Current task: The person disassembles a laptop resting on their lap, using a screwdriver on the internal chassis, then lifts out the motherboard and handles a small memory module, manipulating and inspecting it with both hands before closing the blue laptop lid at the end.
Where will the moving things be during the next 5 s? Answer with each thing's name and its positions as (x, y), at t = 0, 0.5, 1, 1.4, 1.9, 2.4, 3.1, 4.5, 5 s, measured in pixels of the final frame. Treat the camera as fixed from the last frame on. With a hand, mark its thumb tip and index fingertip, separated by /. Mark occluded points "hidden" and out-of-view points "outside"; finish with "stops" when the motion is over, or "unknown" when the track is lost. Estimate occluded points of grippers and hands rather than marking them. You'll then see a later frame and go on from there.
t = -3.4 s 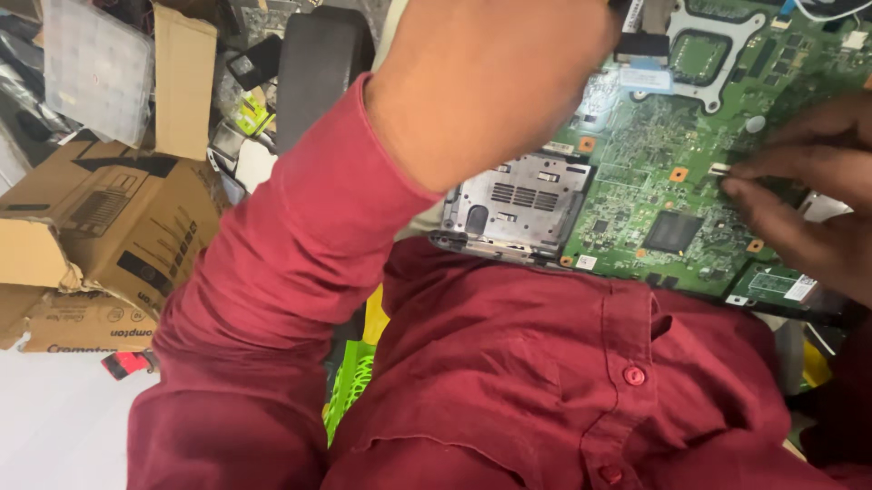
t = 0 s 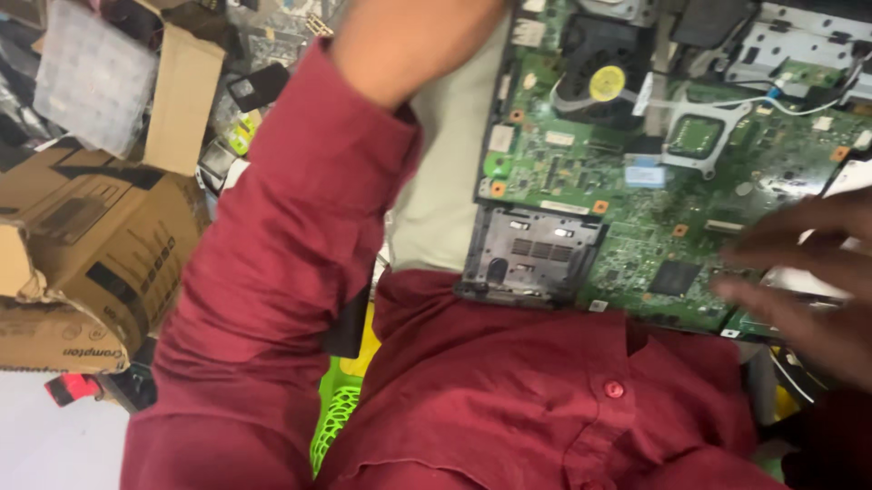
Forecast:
open laptop with exposed green motherboard: hidden (699, 144) (697, 136) (703, 135) (708, 133) (715, 126) (789, 45) (815, 46) (841, 58)
right hand: (718, 299)/(720, 269) outside/(801, 470) (843, 485)/(812, 442) (866, 478)/(830, 435) outside/(838, 412) (693, 304)/(680, 261) (670, 265)/(660, 242) unknown

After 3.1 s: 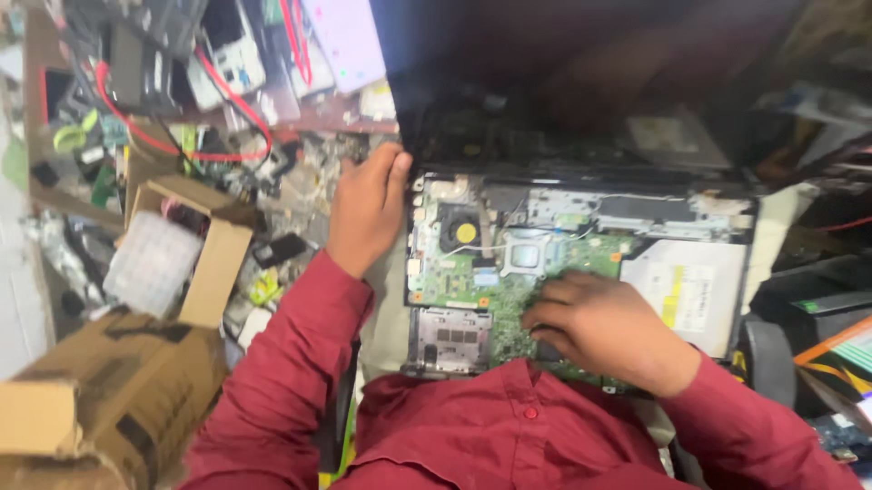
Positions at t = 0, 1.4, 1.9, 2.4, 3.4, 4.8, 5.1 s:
open laptop with exposed green motherboard: (572, 204) (589, 204) (596, 210) (587, 218) (539, 249) stops
small silver USB dongle: hidden hidden hidden hidden (527, 325) (542, 337) (541, 338)
left hand: (403, 157)/(402, 160) (416, 146)/(412, 144) (416, 150)/(413, 154) (408, 159)/(409, 147) (509, 304)/(535, 308) (514, 316)/(521, 324) (514, 317)/(520, 328)

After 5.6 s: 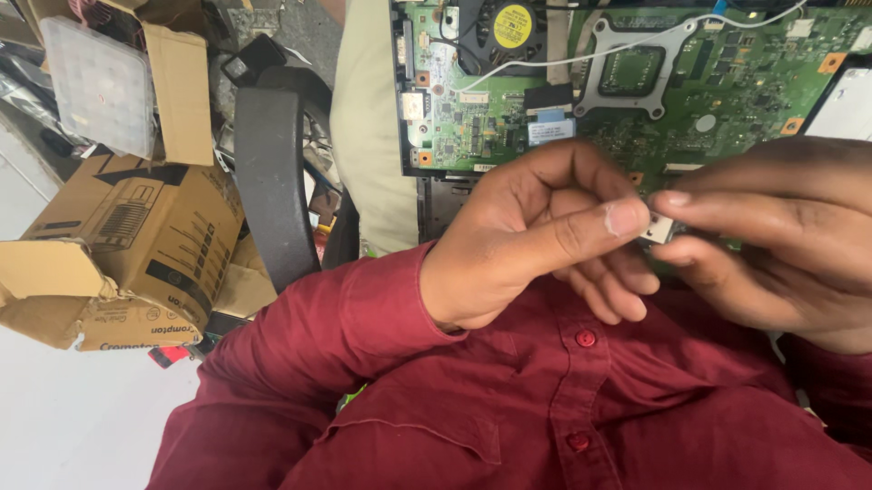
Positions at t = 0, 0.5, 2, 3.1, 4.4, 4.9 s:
small silver USB dongle: (658, 229) (663, 240) (652, 248) (678, 258) hidden hidden
blue plastic dongle cap: hidden (643, 215) (634, 224) (650, 259) hidden hidden
left hand: (616, 212)/(623, 216) (618, 228)/(634, 242) (607, 239)/(626, 245) (622, 284)/(623, 258) (366, 1)/(379, 15) (376, 1)/(385, 13)
right hand: (660, 242)/(669, 196) (655, 262)/(670, 212) (667, 271)/(676, 228) (667, 296)/(669, 234) (655, 256)/(652, 209) (579, 232)/(578, 188)

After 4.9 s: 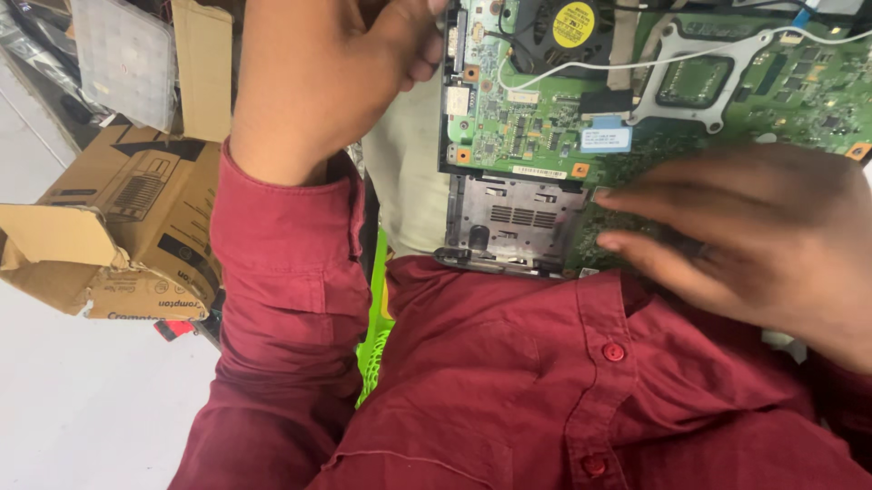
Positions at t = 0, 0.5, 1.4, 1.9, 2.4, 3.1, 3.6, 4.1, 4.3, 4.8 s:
left hand: outside/(436, 1) outside outside/(436, 9) outside/(441, 14) outside/(440, 9) outside/(438, 7) outside outside/(420, 5) outside/(423, 8) (662, 250)/(687, 213)
right hand: (614, 243)/(619, 199) (608, 240)/(609, 194) (609, 238)/(614, 191) (610, 237)/(615, 188) (610, 236)/(612, 185) (610, 233)/(611, 185) (609, 233)/(610, 188) (608, 234)/(610, 186) (611, 234)/(613, 186) (691, 264)/(727, 200)

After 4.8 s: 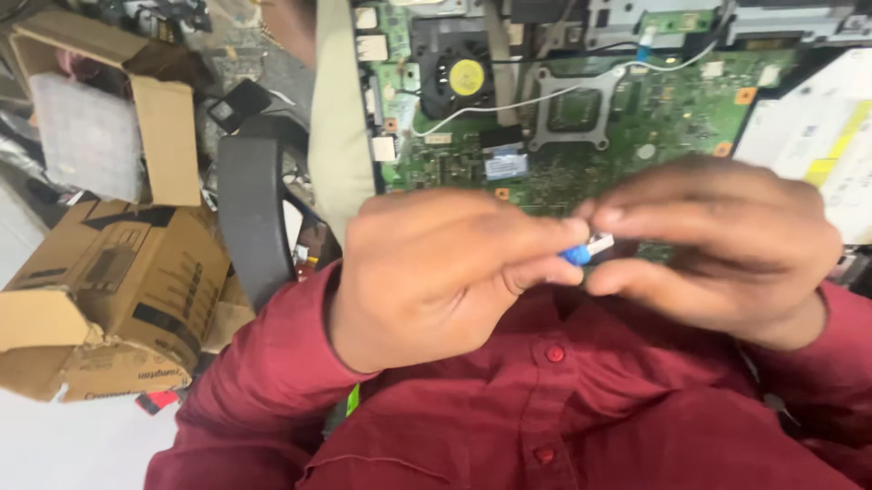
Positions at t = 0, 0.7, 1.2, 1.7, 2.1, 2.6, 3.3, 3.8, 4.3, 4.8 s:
small silver USB dongle: (599, 244) (617, 271) (620, 294) (616, 325) (632, 301) (682, 273) (654, 231) (608, 248) (603, 288) hidden
blue plastic dongle cap: (576, 255) (602, 277) (606, 300) (601, 331) (576, 306) (567, 288) hidden hidden hidden hidden
left hand: (556, 256)/(564, 222) (606, 337)/(581, 243) (600, 337)/(584, 286) (583, 352)/(594, 310) (578, 334)/(570, 299) (566, 320)/(577, 281) (565, 263)/(542, 237) (569, 257)/(550, 245) (563, 302)/(551, 262) (562, 281)/(550, 289)
right hand: (603, 264)/(617, 205) (637, 263)/(639, 263) (625, 295)/(638, 277) (623, 335)/(629, 313) (641, 320)/(657, 300) (669, 250)/(683, 240) (661, 242)/(654, 218) (612, 256)/(616, 228) (611, 289)/(617, 262) (640, 283)/(626, 283)

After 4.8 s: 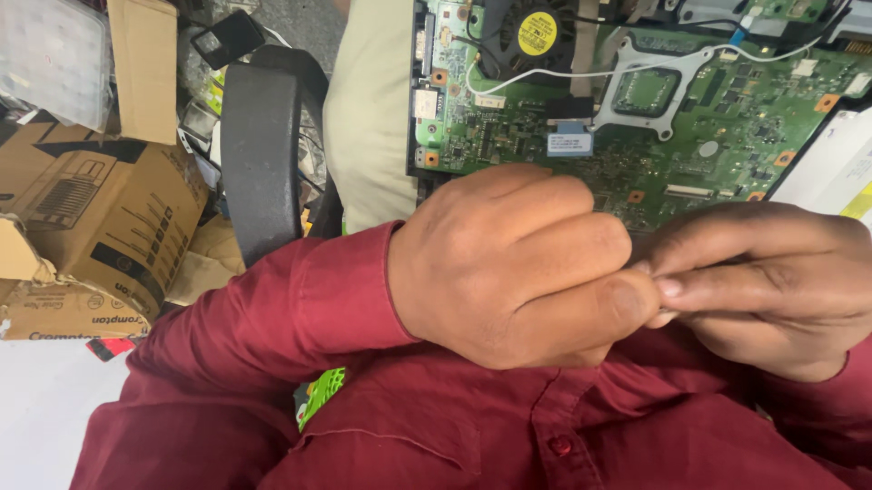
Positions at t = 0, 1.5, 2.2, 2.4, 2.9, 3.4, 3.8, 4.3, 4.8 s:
small silver USB dongle: hidden (671, 277) (636, 244) (632, 245) (612, 241) (629, 259) (603, 249) (584, 226) (588, 221)
left hand: (620, 278)/(608, 286) (635, 290)/(623, 256) (623, 253)/(615, 228) (617, 256)/(613, 228) (610, 256)/(611, 228) (597, 245)/(629, 252) (579, 288)/(591, 269) (551, 307)/(564, 279) (560, 291)/(574, 273)
right hand: (672, 287)/(667, 287) (666, 285)/(682, 249) (653, 251)/(660, 229) (640, 249)/(650, 231) (631, 248)/(638, 229) (652, 251)/(633, 230) (626, 249)/(613, 228) (600, 226)/(588, 207) (582, 218)/(574, 196)

